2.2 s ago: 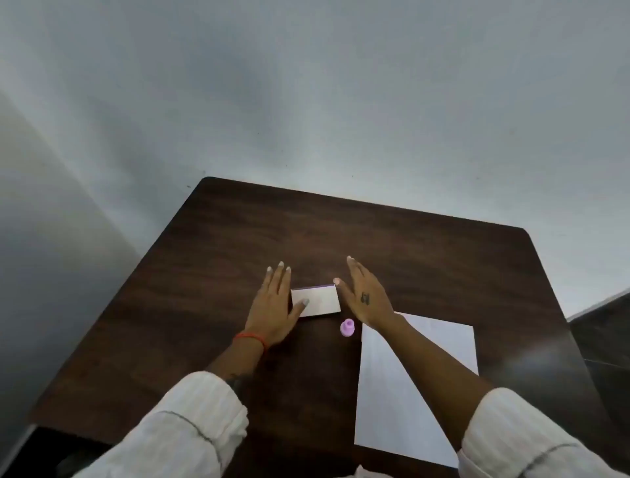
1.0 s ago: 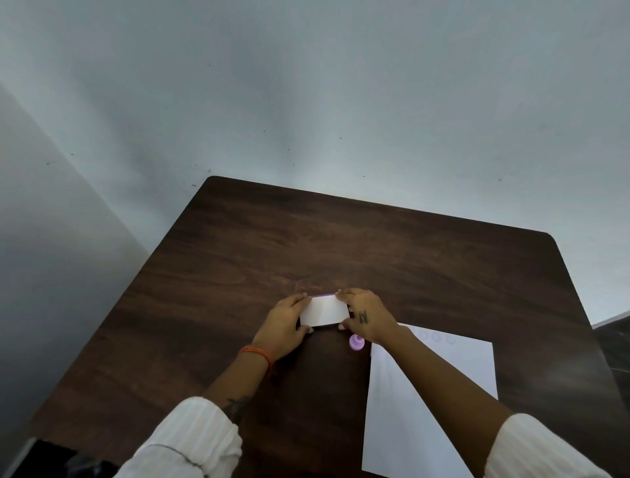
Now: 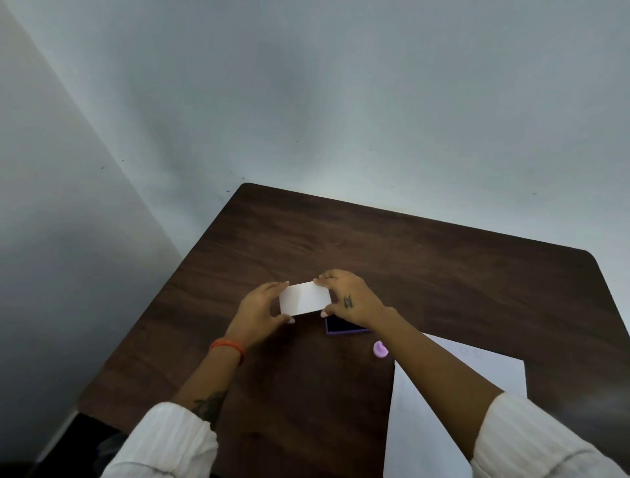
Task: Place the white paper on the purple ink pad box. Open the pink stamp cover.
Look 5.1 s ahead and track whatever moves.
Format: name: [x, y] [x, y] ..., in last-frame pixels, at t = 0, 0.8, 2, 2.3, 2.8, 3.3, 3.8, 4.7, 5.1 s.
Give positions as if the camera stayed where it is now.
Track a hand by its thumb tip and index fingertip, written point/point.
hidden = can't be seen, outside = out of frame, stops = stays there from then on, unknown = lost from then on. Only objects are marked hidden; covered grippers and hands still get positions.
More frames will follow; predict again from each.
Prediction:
small white rectangular card: [305, 298] [291, 327] stops
small pink stamp: [381, 347] hidden [384, 346] [384, 345] [383, 338] [383, 340] [388, 341] [405, 346] [398, 342]
left hand: [291, 317]/[285, 278] [281, 346]/[276, 308] [379, 354]/[380, 339] [378, 351]/[380, 337] [381, 345]/[381, 332] [379, 346]/[379, 332] [378, 348]/[378, 334] [374, 355]/[373, 342] [351, 340]/[344, 315]
right hand: [322, 312]/[316, 276] [309, 339]/[301, 307] [375, 341]/[379, 343] [378, 341]/[382, 342] [380, 333]/[386, 330] [382, 330]/[386, 331] [378, 336]/[383, 329] [401, 341]/[403, 337] [393, 338]/[396, 333]

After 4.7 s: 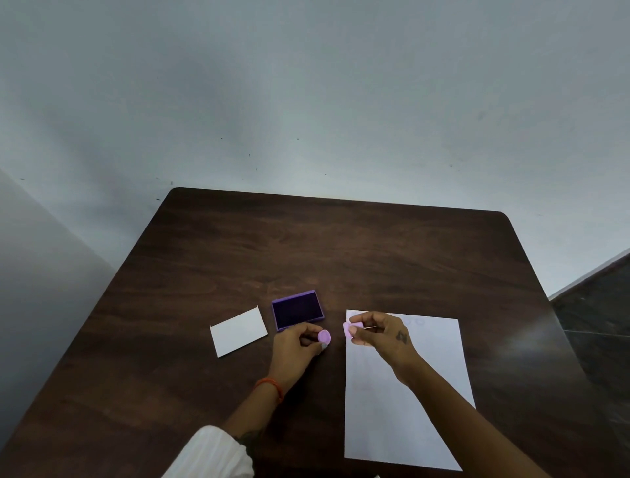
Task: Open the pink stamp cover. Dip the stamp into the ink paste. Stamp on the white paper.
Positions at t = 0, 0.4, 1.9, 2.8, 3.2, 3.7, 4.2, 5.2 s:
small pink stamp: [352, 328] [346, 325] [285, 313] [283, 308] [283, 316] [283, 318] [304, 290] [458, 317]
left hand: [326, 343]/[323, 329] [301, 332]/[292, 309] [289, 329]/[274, 294] [288, 327]/[273, 292] [287, 328]/[272, 291] [286, 328]/[272, 292] [290, 326]/[270, 284] [377, 345]/[365, 303]
right hand: [347, 324]/[349, 319] [340, 322]/[343, 317] [288, 307]/[286, 306] [285, 305]/[284, 302] [284, 321]/[279, 308] [283, 323]/[275, 304] [300, 293]/[300, 285] [454, 313]/[456, 314]

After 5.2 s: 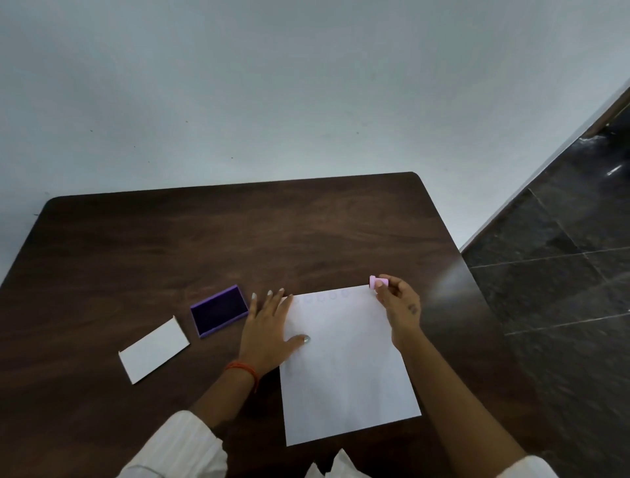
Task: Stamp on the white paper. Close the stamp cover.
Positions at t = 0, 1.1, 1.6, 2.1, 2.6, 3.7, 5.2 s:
small pink stamp: [379, 283] [356, 289] [355, 290] [362, 285] [357, 282] [293, 328] [264, 343]
left hand: [308, 328]/[291, 288] [309, 327]/[289, 288] [308, 327]/[288, 287] [309, 328]/[289, 287] [278, 327]/[256, 287] [257, 339]/[249, 322] [260, 354]/[251, 342]
right hand: [374, 280]/[378, 280] [357, 291]/[356, 286] [357, 295]/[356, 289] [362, 282]/[362, 284] [359, 281]/[350, 284] [292, 328]/[286, 325] [251, 346]/[256, 344]

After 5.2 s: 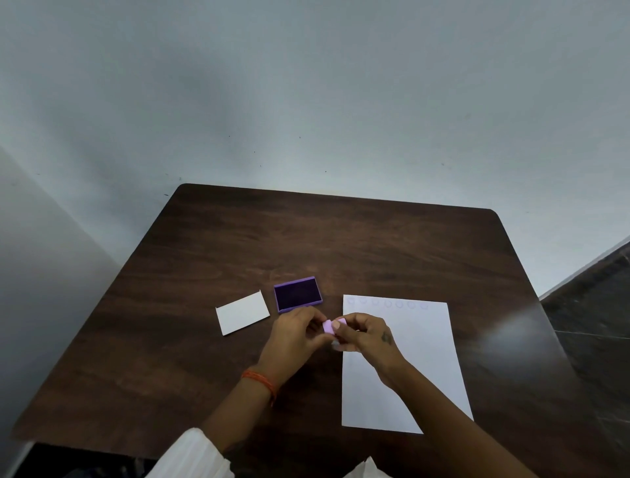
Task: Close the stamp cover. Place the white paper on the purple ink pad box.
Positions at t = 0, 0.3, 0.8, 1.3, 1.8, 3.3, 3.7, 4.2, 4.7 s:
small white rectangular card: [242, 312] [242, 312] [242, 312] [242, 312] [242, 312] [242, 312] [241, 315] [268, 296] [299, 293]
small pink stamp: [338, 324] [334, 324] [337, 323] [337, 324] [335, 322] [325, 313] stops
left hand: [335, 331]/[328, 321] [330, 333]/[324, 322] [334, 332]/[327, 321] [334, 331]/[327, 324] [329, 327]/[324, 319] [245, 321]/[215, 284] [238, 327]/[221, 300] [259, 310]/[245, 280] [289, 306]/[278, 276]
right hand: [328, 322]/[330, 324] [332, 324]/[333, 316] [332, 323]/[332, 319] [324, 323]/[329, 324] [319, 324]/[322, 318] [253, 314]/[253, 273] [257, 318]/[247, 287] [283, 302]/[275, 270] [312, 300]/[307, 272]

